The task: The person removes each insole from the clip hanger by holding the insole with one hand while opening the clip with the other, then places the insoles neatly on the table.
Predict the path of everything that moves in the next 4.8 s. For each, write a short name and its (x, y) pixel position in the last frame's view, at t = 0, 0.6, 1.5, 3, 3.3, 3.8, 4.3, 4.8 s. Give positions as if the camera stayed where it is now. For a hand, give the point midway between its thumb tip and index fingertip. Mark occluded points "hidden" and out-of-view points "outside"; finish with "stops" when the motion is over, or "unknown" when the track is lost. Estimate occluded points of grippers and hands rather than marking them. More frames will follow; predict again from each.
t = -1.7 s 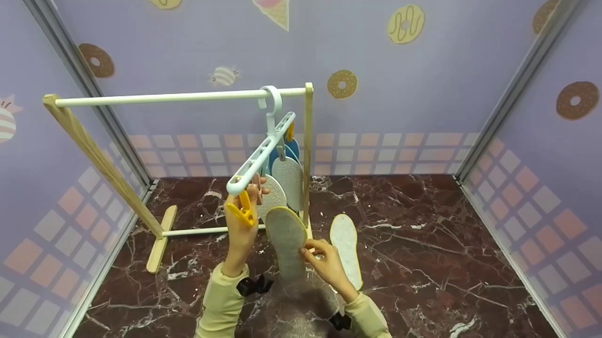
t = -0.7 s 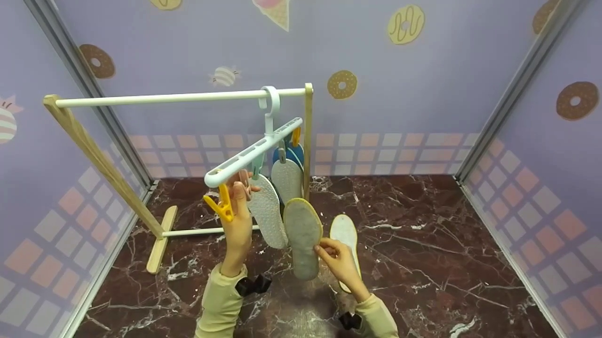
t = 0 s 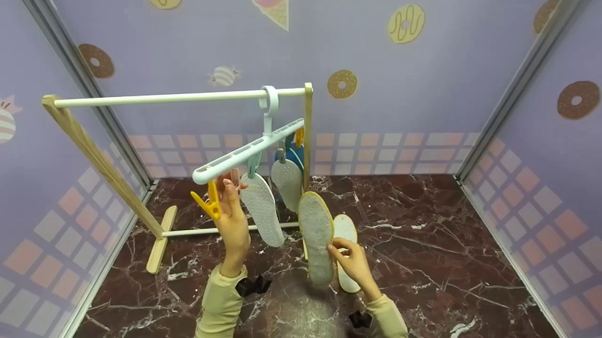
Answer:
gray insole with yellow edge: (317, 237) (334, 237) (347, 242) (347, 250) stops
left hand: (222, 174) (225, 180) (231, 180) (231, 181) (235, 181) stops
right hand: (325, 241) (339, 239) (351, 238) (350, 240) (349, 241) (351, 242) stops

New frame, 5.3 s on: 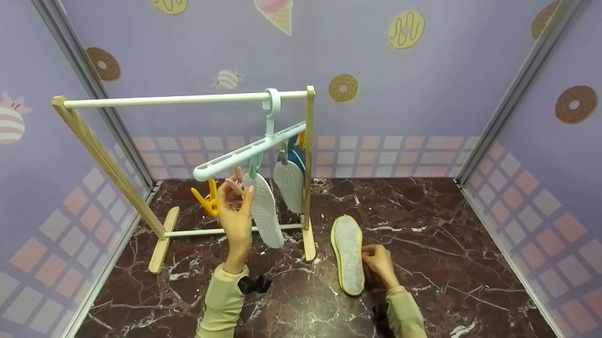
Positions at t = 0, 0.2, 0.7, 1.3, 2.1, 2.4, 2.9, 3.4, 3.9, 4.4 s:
white textured insole: (265, 210) (265, 210) (265, 210) (265, 210) (265, 210) (265, 210) (265, 210) (265, 210) (265, 210) (285, 212)
left hand: (241, 180) (241, 180) (241, 179) (246, 177) (249, 171) (250, 168) (253, 165) (259, 164) stops
right hand: (360, 249) (361, 249) (361, 249) (359, 247) (343, 245) (337, 242) (329, 242) (314, 237) (303, 228) (293, 223)

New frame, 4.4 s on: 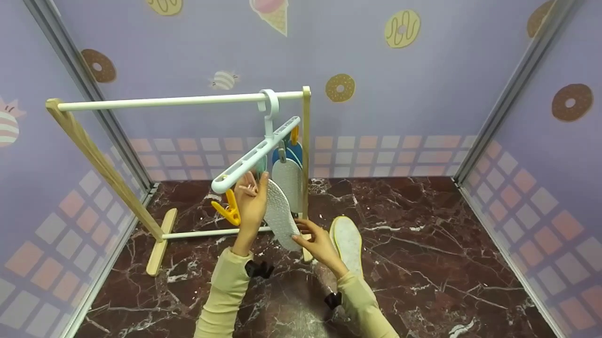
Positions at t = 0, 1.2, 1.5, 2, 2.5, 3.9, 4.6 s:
white textured insole: (280, 215) (275, 222) (275, 223) (273, 226) (274, 226) (283, 225) (286, 225)
right hand: (291, 224) (283, 232) (283, 233) (282, 237) (283, 237) (296, 236) (300, 237)

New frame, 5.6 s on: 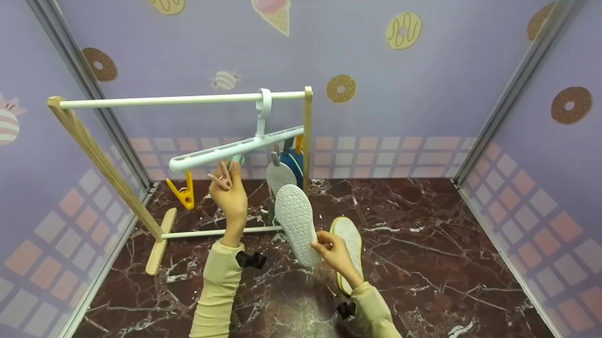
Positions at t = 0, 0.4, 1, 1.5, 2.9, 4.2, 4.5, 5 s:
white textured insole: (297, 224) (304, 223) (311, 223) (320, 222) (341, 231) (345, 247) stops
pale blue clip hanger: (245, 146) (238, 146) (230, 145) (226, 143) stops
left hand: (233, 157) (224, 156) (215, 154) (211, 154) (210, 155) (228, 163) stops
right hand: (308, 237) (313, 237) (321, 237) (328, 238) (344, 242) (350, 245) stops

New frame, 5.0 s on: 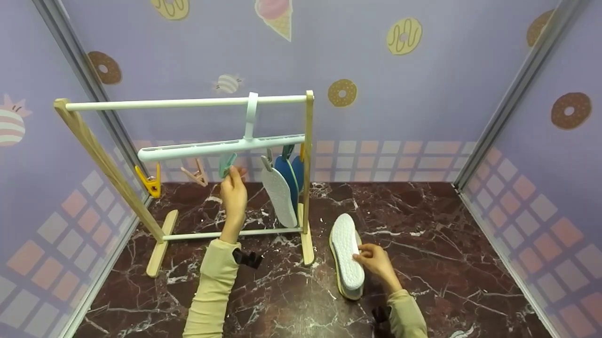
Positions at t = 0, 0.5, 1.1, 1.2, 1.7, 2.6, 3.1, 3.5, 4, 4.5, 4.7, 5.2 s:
left hand: (234, 164) (241, 160) (249, 155) (251, 154) (256, 153) (261, 151) stops
right hand: (352, 249) (354, 251) (360, 255) (360, 255) (362, 256) (345, 234) (323, 219) (308, 212) (299, 204) (293, 201) (290, 202) (287, 202)

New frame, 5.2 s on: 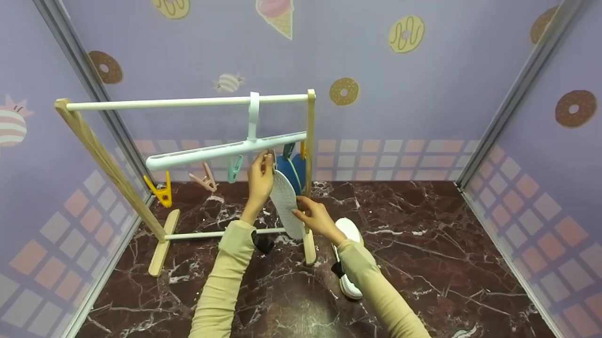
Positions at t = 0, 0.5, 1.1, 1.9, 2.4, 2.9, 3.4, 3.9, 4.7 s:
white textured insole: (286, 204) (283, 208) (282, 210) (282, 210) (286, 212) (290, 212) (294, 213) (301, 212) (321, 220)
left hand: (267, 149) (266, 149) (269, 151) (270, 151) (269, 150) (269, 150) (267, 149) (264, 149) (255, 147)
right hand: (289, 201) (288, 203) (289, 208) (289, 209) (293, 209) (298, 210) (301, 211) (309, 211) (328, 218)

